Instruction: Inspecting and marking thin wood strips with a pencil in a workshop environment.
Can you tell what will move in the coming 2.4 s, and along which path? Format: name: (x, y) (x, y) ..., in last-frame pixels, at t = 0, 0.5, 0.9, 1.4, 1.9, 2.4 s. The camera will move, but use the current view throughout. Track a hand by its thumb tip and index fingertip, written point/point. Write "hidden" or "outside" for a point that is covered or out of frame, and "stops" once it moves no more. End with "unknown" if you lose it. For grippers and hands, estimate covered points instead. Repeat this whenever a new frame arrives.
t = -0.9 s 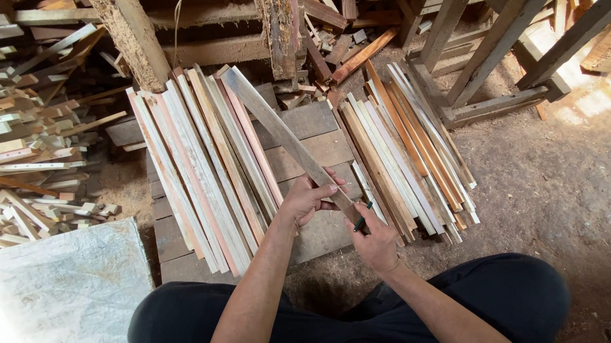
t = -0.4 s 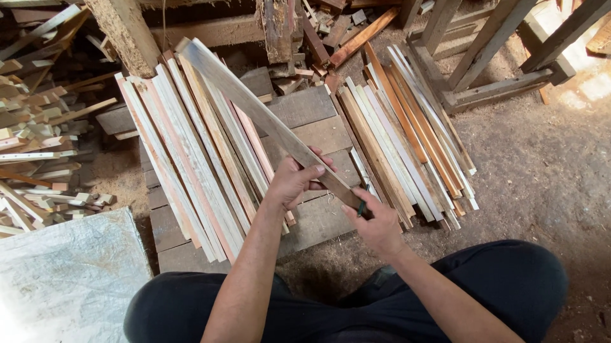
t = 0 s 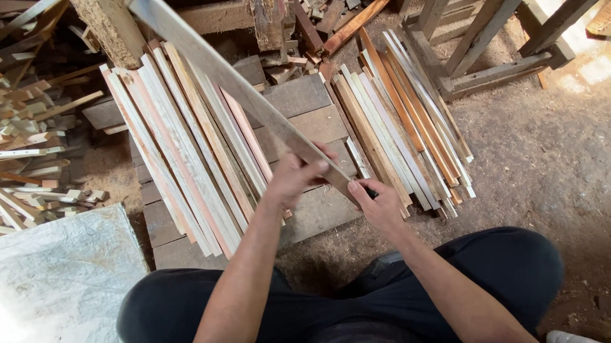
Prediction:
long flat wood strip: (253, 100) (224, 99) (224, 97) (219, 99) (249, 96) (229, 92)
dark green pencil: (368, 192) (363, 183) (395, 168) (385, 181) (367, 161) (379, 185)
left hand: (329, 163)/(325, 146) (313, 157)/(306, 139) (313, 154)/(305, 135) (312, 152)/(302, 129) (348, 178)/(345, 162) (327, 168)/(322, 145)
right hand: (351, 183)/(351, 186) (346, 191)/(350, 178) (387, 164)/(375, 155) (369, 175)/(357, 175) (350, 146)/(333, 143) (368, 178)/(356, 180)

